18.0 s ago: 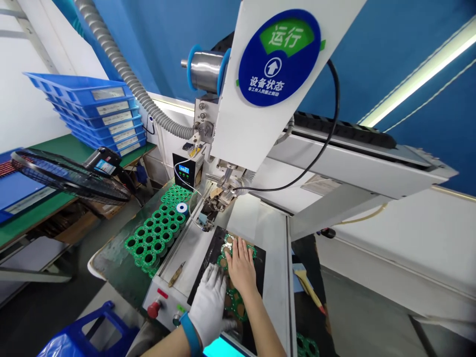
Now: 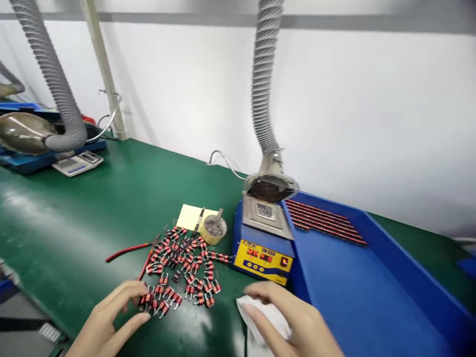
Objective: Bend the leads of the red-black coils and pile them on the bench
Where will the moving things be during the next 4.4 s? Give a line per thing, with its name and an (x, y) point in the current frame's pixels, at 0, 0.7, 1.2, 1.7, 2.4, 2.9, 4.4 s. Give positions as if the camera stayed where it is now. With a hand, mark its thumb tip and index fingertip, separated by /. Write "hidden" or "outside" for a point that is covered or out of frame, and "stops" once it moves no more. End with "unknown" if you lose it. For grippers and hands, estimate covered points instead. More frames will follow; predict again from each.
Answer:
red-black coil pair with wire leads: hidden hidden hidden (299, 257) (314, 276) (314, 280) (280, 259)
left hand: (149, 307)/(151, 296) (330, 271)/(331, 269) (263, 205)/(257, 212) (327, 270)/(303, 232) (348, 291)/(318, 246) (345, 294)/(324, 255) (308, 258)/(305, 271)

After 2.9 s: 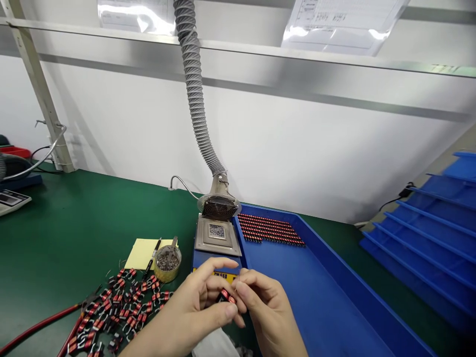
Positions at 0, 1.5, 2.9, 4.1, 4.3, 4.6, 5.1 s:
red-black coil pair with wire leads: (227, 297) (203, 282) hidden (206, 298) stops
left hand: (242, 304)/(238, 268) (224, 275)/(224, 289) (230, 290)/(235, 307) (226, 289)/(231, 308) (227, 291)/(229, 310) (228, 295)/(235, 315) (223, 292)/(232, 310)
right hand: (234, 279)/(236, 304) (223, 277)/(224, 289) (249, 280)/(245, 313) (235, 298)/(227, 294) (237, 297)/(231, 293) (239, 290)/(234, 309) (238, 298)/(233, 296)

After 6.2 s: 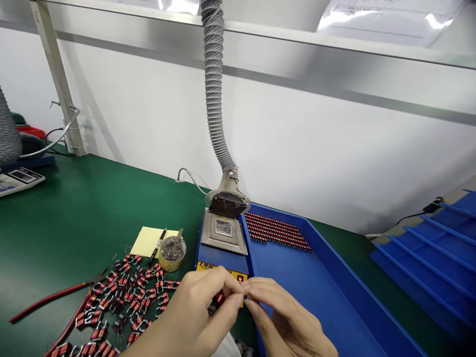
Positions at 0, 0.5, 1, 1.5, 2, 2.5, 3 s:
red-black coil pair with wire leads: (219, 297) (220, 299) (221, 300) (224, 305) (221, 302) (232, 281) (213, 283)
left hand: (236, 289)/(241, 309) (239, 298)/(246, 316) (241, 291)/(243, 312) (240, 294)/(247, 316) (246, 298)/(242, 319) (249, 288)/(243, 251) (218, 243)/(215, 255)
right hand: (245, 299)/(244, 294) (258, 291)/(253, 316) (249, 297)/(246, 298) (264, 292)/(259, 313) (287, 291)/(279, 306) (241, 283)/(234, 266) (223, 286)/(223, 280)

